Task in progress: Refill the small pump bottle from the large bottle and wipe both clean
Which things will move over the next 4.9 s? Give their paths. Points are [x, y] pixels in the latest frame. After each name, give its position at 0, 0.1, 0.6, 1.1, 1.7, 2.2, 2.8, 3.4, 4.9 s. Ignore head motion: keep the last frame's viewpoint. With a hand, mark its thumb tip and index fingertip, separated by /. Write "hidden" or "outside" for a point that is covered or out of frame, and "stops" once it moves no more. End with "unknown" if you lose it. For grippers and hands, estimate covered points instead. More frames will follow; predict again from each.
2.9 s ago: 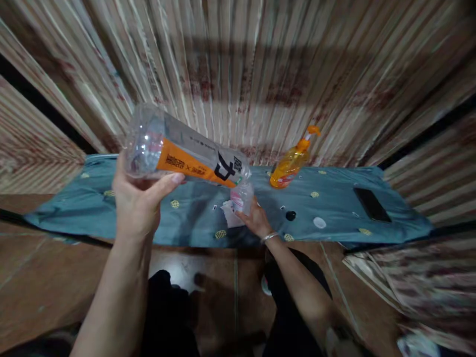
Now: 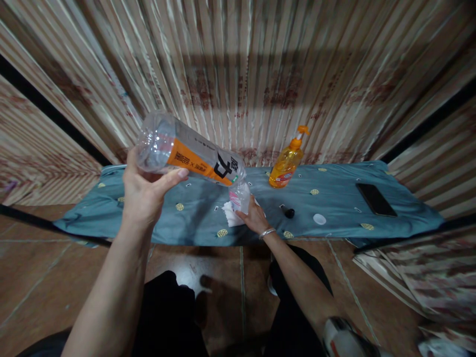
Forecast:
large clear bottle with orange label: [190, 154] [190, 153] [190, 151] [190, 150] [191, 148] [193, 146] [194, 146] [193, 146] [197, 201]
left hand: [192, 172]/[161, 143] [192, 172]/[162, 142] [192, 171]/[162, 140] [193, 170]/[163, 138] [196, 168]/[166, 138] [194, 167]/[167, 135] [198, 164]/[167, 133] [200, 165]/[168, 134] [182, 215]/[179, 213]

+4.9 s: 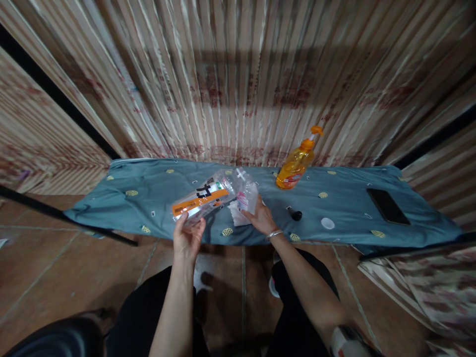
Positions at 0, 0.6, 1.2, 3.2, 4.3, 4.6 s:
large clear bottle with orange label: [205, 198] [190, 193] [195, 176] hidden [197, 176] [197, 176]
left hand: [189, 211]/[187, 209] [179, 213]/[185, 211] [187, 194]/[195, 195] unknown
right hand: [243, 211]/[251, 195] [243, 211]/[252, 197] [241, 211]/[252, 197] [241, 211]/[251, 197] [244, 211]/[249, 197] [252, 216]/[256, 194]

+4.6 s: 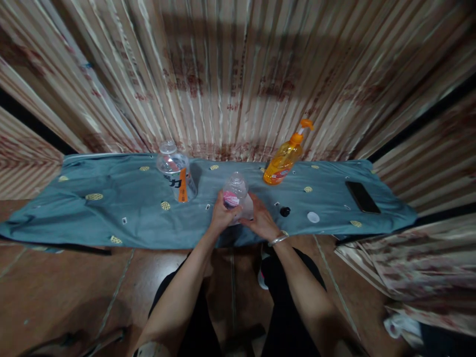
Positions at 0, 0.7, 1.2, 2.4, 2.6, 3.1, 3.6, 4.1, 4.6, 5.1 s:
black pump cap: [285, 211] [277, 206] [235, 170] [234, 173] [235, 175] [234, 174] [234, 171] [235, 175] stops
right hand: [241, 217]/[245, 193] [277, 210]/[274, 207] [238, 176]/[228, 171] [229, 179]/[240, 174] [235, 183]/[227, 171] [234, 179]/[227, 170] [229, 180]/[236, 173] [235, 181]/[227, 172] [231, 180]/[236, 173] [235, 184]/[227, 173]

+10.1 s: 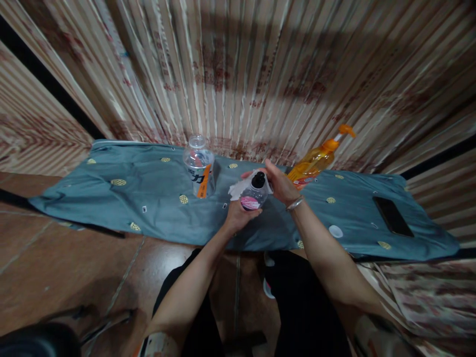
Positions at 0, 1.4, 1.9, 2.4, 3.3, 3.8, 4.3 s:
white paper tissue: [239, 187] [271, 186] [271, 188] [271, 190] [241, 183] [262, 208] [266, 193]
right hand: [262, 157]/[246, 182] [248, 215]/[243, 195] unknown

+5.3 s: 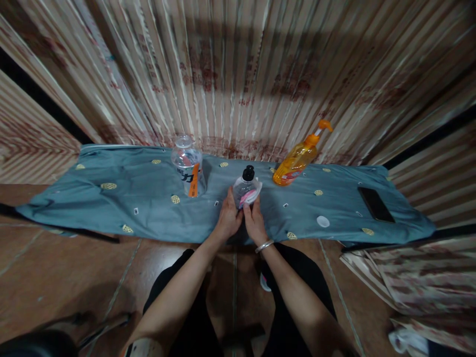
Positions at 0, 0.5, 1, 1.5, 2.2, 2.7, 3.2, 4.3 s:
small clear bottle with pink label: [248, 191] [245, 193] [249, 194] [250, 191] [235, 187] [233, 188] [235, 188] [266, 184]
black pump cap: [248, 174] [248, 176] [253, 175] [254, 172] [227, 162] [224, 162] [229, 166] [265, 166]
white paper tissue: [254, 188] [259, 188] [261, 194] [263, 200] [253, 197] [245, 211] [267, 194] [241, 206]
left hand: [241, 210]/[232, 187] [240, 211]/[238, 195] [240, 213]/[242, 193] [251, 202]/[245, 185] [247, 192]/[233, 186] [242, 192]/[229, 186] [245, 195]/[232, 188] [275, 195]/[263, 187]

